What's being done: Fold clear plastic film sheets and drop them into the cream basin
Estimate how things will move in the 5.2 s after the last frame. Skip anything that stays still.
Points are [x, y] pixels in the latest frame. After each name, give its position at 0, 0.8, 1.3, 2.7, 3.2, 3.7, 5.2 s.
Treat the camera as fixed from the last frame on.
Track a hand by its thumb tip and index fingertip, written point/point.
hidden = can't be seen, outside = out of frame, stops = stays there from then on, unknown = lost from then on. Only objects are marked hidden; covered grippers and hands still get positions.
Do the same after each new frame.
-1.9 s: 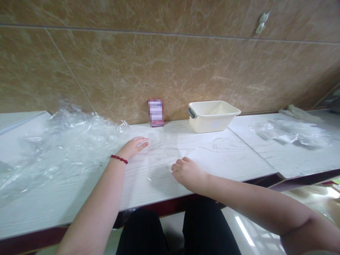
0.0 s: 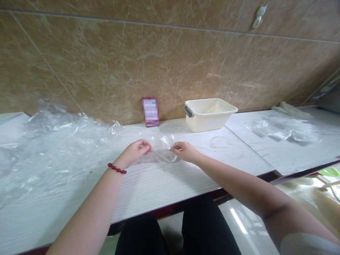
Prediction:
clear plastic film sheet: [158, 149] [157, 147] [158, 145] [156, 146] [152, 147] [153, 145] [156, 146]
right hand: [172, 149]/[171, 152] [170, 142]/[171, 142] [170, 140]/[172, 141] [168, 139]/[168, 139] [169, 139]/[169, 138] [167, 137]/[168, 138] [169, 147]/[168, 138]

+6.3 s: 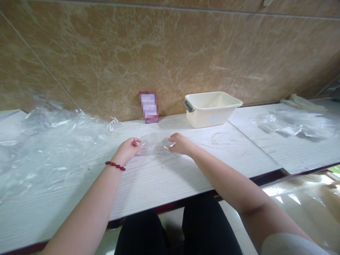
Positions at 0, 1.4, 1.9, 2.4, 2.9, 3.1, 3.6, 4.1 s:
left hand: [142, 148]/[141, 143] [157, 147]/[159, 140] [156, 146]/[150, 136] [153, 147]/[149, 137] [162, 155]/[156, 142] [162, 156]/[157, 142] [148, 137]/[156, 135] [150, 143]/[154, 137]
right hand: [170, 149]/[168, 142] [159, 145]/[156, 137] [159, 145]/[164, 133] [169, 148]/[167, 144] [170, 153]/[167, 153] [169, 151]/[167, 152] [179, 121]/[166, 127] [166, 141]/[163, 140]

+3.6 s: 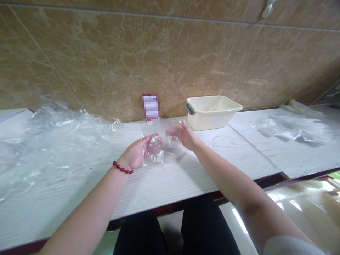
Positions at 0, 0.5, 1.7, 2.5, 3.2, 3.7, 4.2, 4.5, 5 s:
clear plastic film sheet: [161, 142] [159, 150] [162, 147] [161, 141] [159, 142] [158, 143] [155, 146] [155, 147] [155, 136]
left hand: [150, 138]/[158, 136] [151, 144]/[156, 138] [154, 143]/[155, 140] [152, 143]/[152, 135] [152, 144]/[152, 136] [153, 149]/[151, 138] [155, 153]/[152, 141] [154, 152]/[150, 141] [155, 141]/[146, 126]
right hand: [181, 123]/[167, 129] [168, 143]/[164, 142] [175, 140]/[174, 141] [167, 144]/[165, 137] [167, 141]/[169, 141] [170, 140]/[174, 139] [153, 156]/[151, 145] [161, 146]/[162, 137] [160, 136]/[157, 146]

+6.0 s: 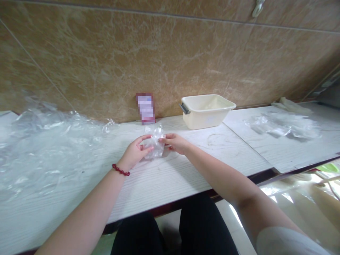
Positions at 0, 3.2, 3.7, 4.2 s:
clear plastic film sheet: [154, 142] hidden [192, 111] hidden
left hand: [154, 148]/[152, 136] [156, 150]/[156, 135] [156, 150]/[158, 136] [156, 148]/[160, 140]

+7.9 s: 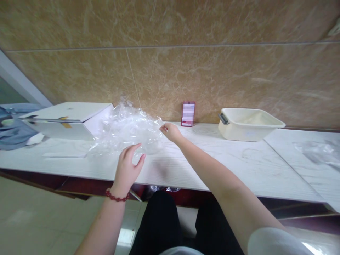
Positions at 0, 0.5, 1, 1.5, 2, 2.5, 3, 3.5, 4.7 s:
clear plastic film sheet: [149, 137] [164, 139] [176, 144] [185, 136] [194, 119] [194, 139] [197, 154] [198, 158] [196, 149]
left hand: [142, 157]/[139, 146] [149, 150]/[149, 150] [172, 134]/[172, 131] [183, 122]/[180, 121] [186, 102]/[185, 100] [185, 144]/[185, 143] [188, 167]/[189, 166] [184, 174]/[186, 166] [192, 157]/[191, 146]
right hand: [161, 129]/[161, 130] [183, 129]/[181, 130] [180, 133]/[179, 122] [195, 124]/[194, 116] [208, 107]/[203, 109] [203, 144]/[197, 140] [207, 165]/[198, 160] [218, 181]/[205, 164] [194, 140]/[197, 132]

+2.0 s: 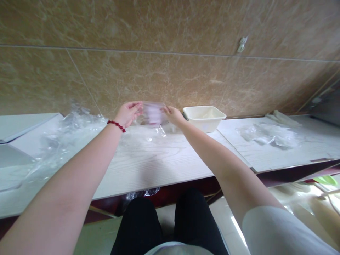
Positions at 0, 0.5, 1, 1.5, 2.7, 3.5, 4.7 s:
clear plastic film sheet: [152, 120] [156, 139] [159, 153] [159, 156] [156, 148] [156, 148] [153, 150]
left hand: [142, 105]/[142, 104] [149, 146]/[150, 145] [153, 167]/[156, 166] [150, 174]/[153, 166] [160, 156]/[159, 146] [137, 148]/[131, 145] [138, 148]/[138, 145]
right hand: [164, 108]/[161, 110] [167, 143]/[162, 140] [171, 161]/[165, 157] [180, 173]/[169, 160] [161, 140]/[164, 132] [156, 161]/[160, 148] [149, 150]/[147, 148]

